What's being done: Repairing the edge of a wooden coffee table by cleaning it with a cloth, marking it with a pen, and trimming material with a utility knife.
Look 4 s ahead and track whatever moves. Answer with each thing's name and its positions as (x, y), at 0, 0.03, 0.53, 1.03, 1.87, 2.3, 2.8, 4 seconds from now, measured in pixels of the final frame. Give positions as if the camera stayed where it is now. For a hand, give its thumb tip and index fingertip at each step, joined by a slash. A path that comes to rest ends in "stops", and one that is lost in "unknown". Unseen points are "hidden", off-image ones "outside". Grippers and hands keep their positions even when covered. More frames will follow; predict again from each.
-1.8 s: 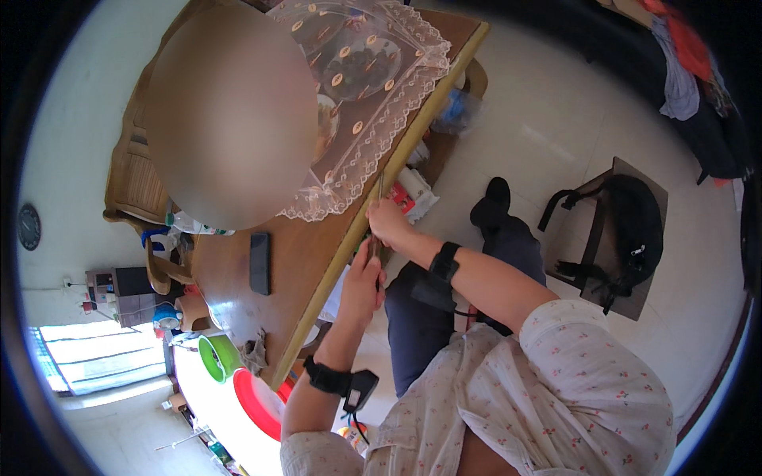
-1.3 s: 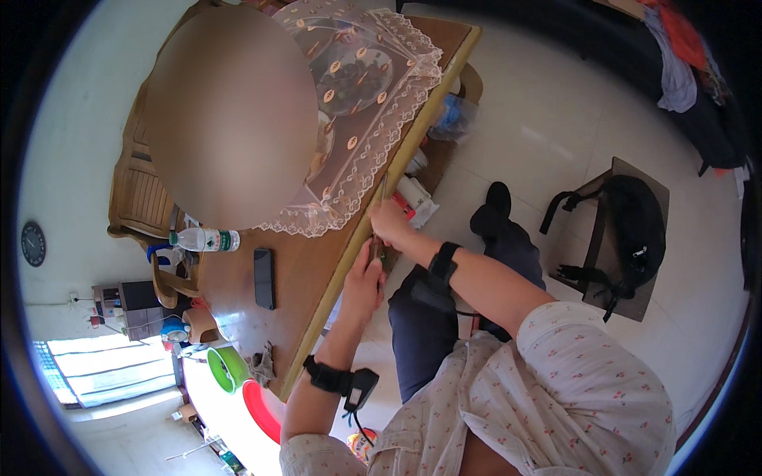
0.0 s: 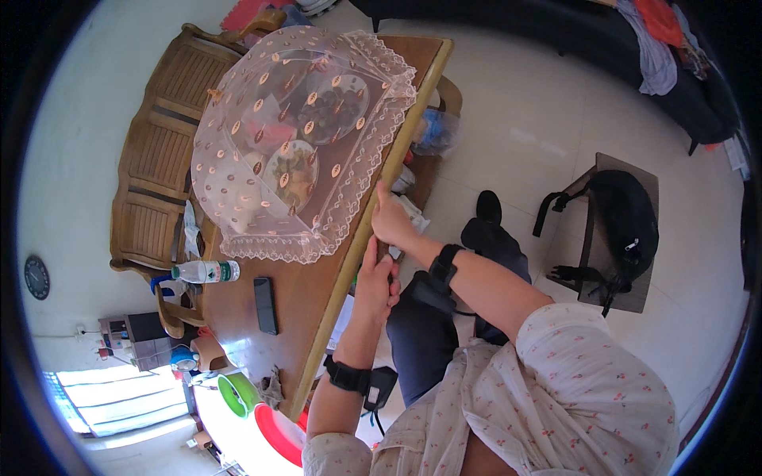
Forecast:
long metal scraper with wooden handle: (383, 240) (383, 238) (393, 209) (401, 196) (398, 187) (393, 197) (387, 227) (390, 193)
pink lace mesh food cover: (298, 145) (298, 145) (298, 145) (298, 145) (298, 145) (298, 145) (284, 134) (293, 139)
left hand: (390, 256)/(376, 234) (390, 251)/(376, 229) (401, 222)/(389, 198) (408, 205)/(397, 183) (404, 206)/(394, 181) (399, 216)/(390, 189) (391, 242)/(385, 212) (384, 211)/(390, 197)
right hand: (377, 204)/(383, 182) (377, 198)/(384, 177) (386, 175)/(396, 150) (394, 162)/(397, 150) (397, 157)/(405, 134) (404, 113)/(406, 113) (380, 86)/(384, 81) (388, 180)/(397, 162)

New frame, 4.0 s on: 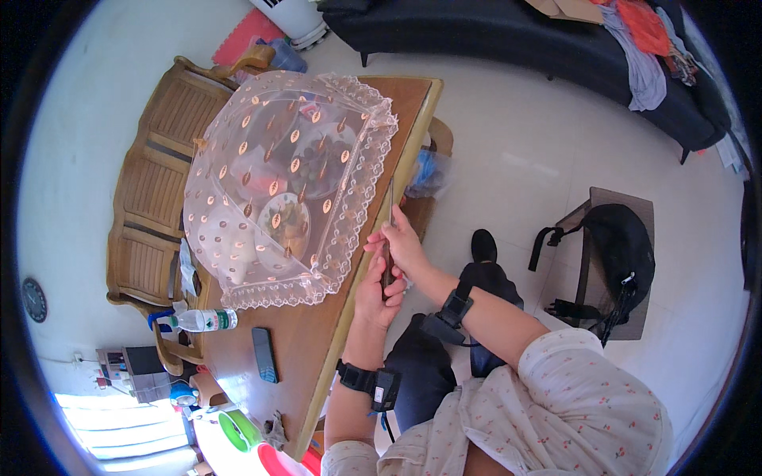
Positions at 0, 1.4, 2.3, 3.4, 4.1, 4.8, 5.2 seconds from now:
long metal scraper with wooden handle: (388, 238) (396, 228) (398, 220) (406, 232) (428, 197) (441, 179) (442, 171)
left hand: (383, 258)/(388, 243) (388, 235)/(398, 242) (393, 224)/(405, 231) (399, 226)/(412, 240) (375, 266)/(368, 253) (327, 311)/(300, 300) (328, 309)/(300, 298)
right hand: (386, 225)/(394, 204) (392, 195)/(398, 178) (392, 190)/(398, 180) (394, 199)/(405, 173) (419, 182)/(421, 153) (427, 158)/(427, 135) (428, 150)/(429, 130)

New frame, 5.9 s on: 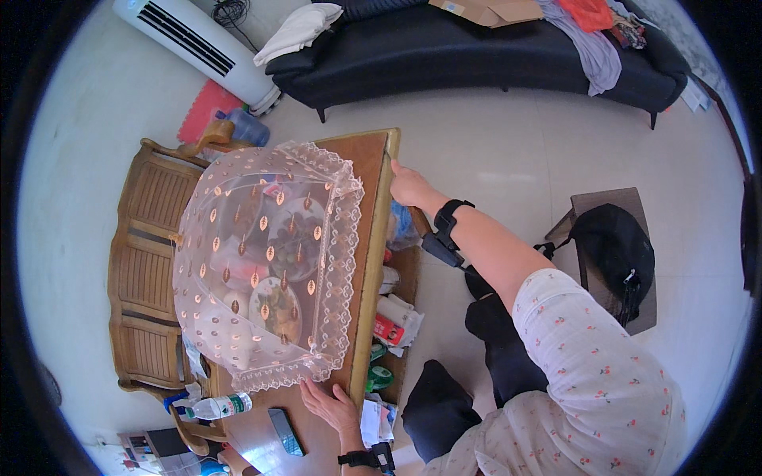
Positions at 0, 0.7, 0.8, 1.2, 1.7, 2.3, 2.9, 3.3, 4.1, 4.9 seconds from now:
long metal scraper with wooden handle: (411, 202) (413, 194) (408, 205) (412, 179) (442, 155) (432, 135) (436, 143) (434, 141) (421, 164) (382, 337)
right hand: (398, 191)/(393, 164) (397, 182)/(394, 157) (394, 189)/(392, 164) (397, 167)/(396, 148) (430, 157)/(418, 145) (417, 144)/(417, 145) (421, 149)/(418, 148) (418, 148)/(418, 150) (415, 169)/(416, 171) (393, 340)/(379, 333)

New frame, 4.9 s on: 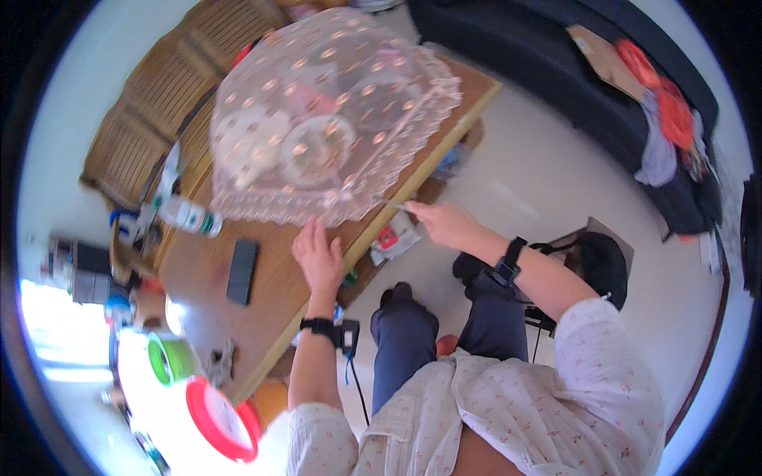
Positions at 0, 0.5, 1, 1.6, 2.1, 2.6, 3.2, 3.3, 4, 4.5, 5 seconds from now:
long metal scraper with wooden handle: (417, 212) (360, 265) (311, 317) (324, 339) (324, 303) (288, 253) (279, 252) stops
grey cleaning cloth: (219, 363) (219, 363) (218, 362) (300, 320) (261, 401) (297, 379) (320, 331) (341, 311) (509, 112) (489, 85) (484, 100)
left hand: (331, 243)/(316, 221) (300, 301)/(297, 295) (228, 354)/(213, 358) (283, 333)/(278, 324) (252, 421)/(249, 415) (284, 394)/(283, 386) (291, 335)/(305, 312) (298, 313)/(300, 293) (270, 277)/(266, 270) (268, 294)/(250, 288) (266, 296)/(251, 290)
right hand: (423, 221)/(411, 210) (372, 272)/(354, 260) (322, 318)/(309, 309) (330, 338)/(317, 331) (334, 297)/(321, 303) (287, 259)/(279, 265) (331, 329)/(316, 311) (348, 302)/(333, 286) (514, 103)/(518, 102) (491, 88)/(494, 89) (483, 107)/(483, 103)

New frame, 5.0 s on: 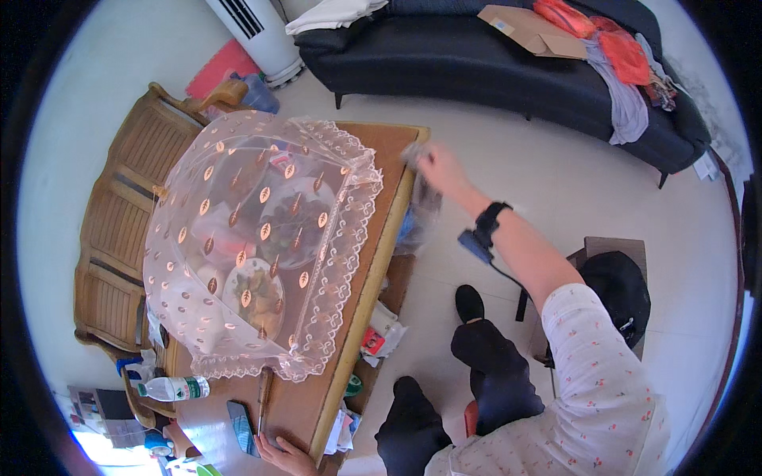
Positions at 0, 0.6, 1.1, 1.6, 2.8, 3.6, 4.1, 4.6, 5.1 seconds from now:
grey cleaning cloth: (416, 156) (407, 171) (379, 248) (350, 342) (321, 446) (359, 386) (436, 142) (420, 128) (396, 140)
left hand: (275, 439)/(260, 436) (277, 438)/(261, 434) (278, 433)/(261, 428) (281, 432)/(263, 427) (283, 462)/(278, 450) (315, 443)/(318, 421) (292, 435)/(276, 428) stops
right hand: (419, 165)/(417, 159) (416, 180)/(411, 175) (388, 253)/(386, 250) (357, 343)/(358, 337) (324, 430)/(306, 425) (356, 372)/(355, 352) (438, 129)/(438, 136) (428, 141)/(423, 134) (403, 157)/(396, 141)

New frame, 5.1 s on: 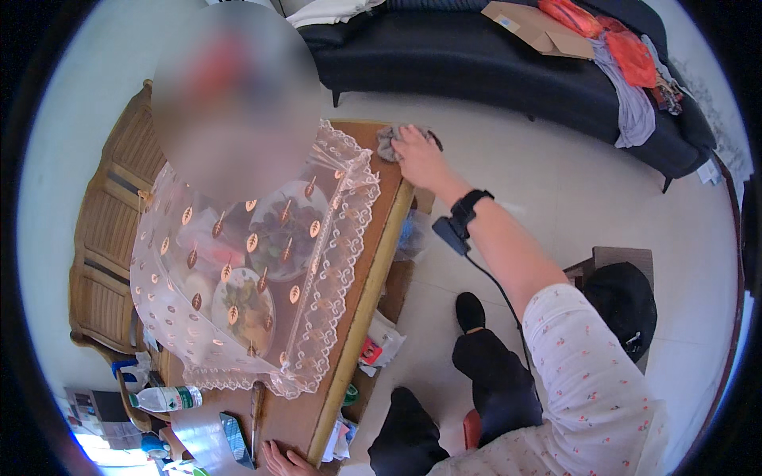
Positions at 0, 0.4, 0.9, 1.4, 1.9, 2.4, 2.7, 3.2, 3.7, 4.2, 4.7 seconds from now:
grey cleaning cloth: (395, 142) (400, 144) (400, 120) (372, 246) (392, 169) (351, 298) (344, 352) (302, 446) (295, 438) (291, 446) outside
left hand: (287, 450)/(272, 443) (290, 449)/(273, 442) (291, 450)/(273, 442) (289, 445)/(272, 437) (291, 447)/(273, 438) (294, 446)/(275, 438) (292, 447)/(262, 442) (292, 475)/(266, 472) outside (312, 448)/(283, 444) outside
right hand: (403, 159)/(396, 142) (400, 168)/(397, 152) (389, 130)/(394, 120) (373, 261)/(367, 242) (400, 188)/(394, 176) (374, 314)/(354, 307) (358, 367)/(339, 357) (332, 449)/(314, 448) (318, 440)/(301, 448) (313, 441)/(300, 432) (380, 433)/(362, 422)

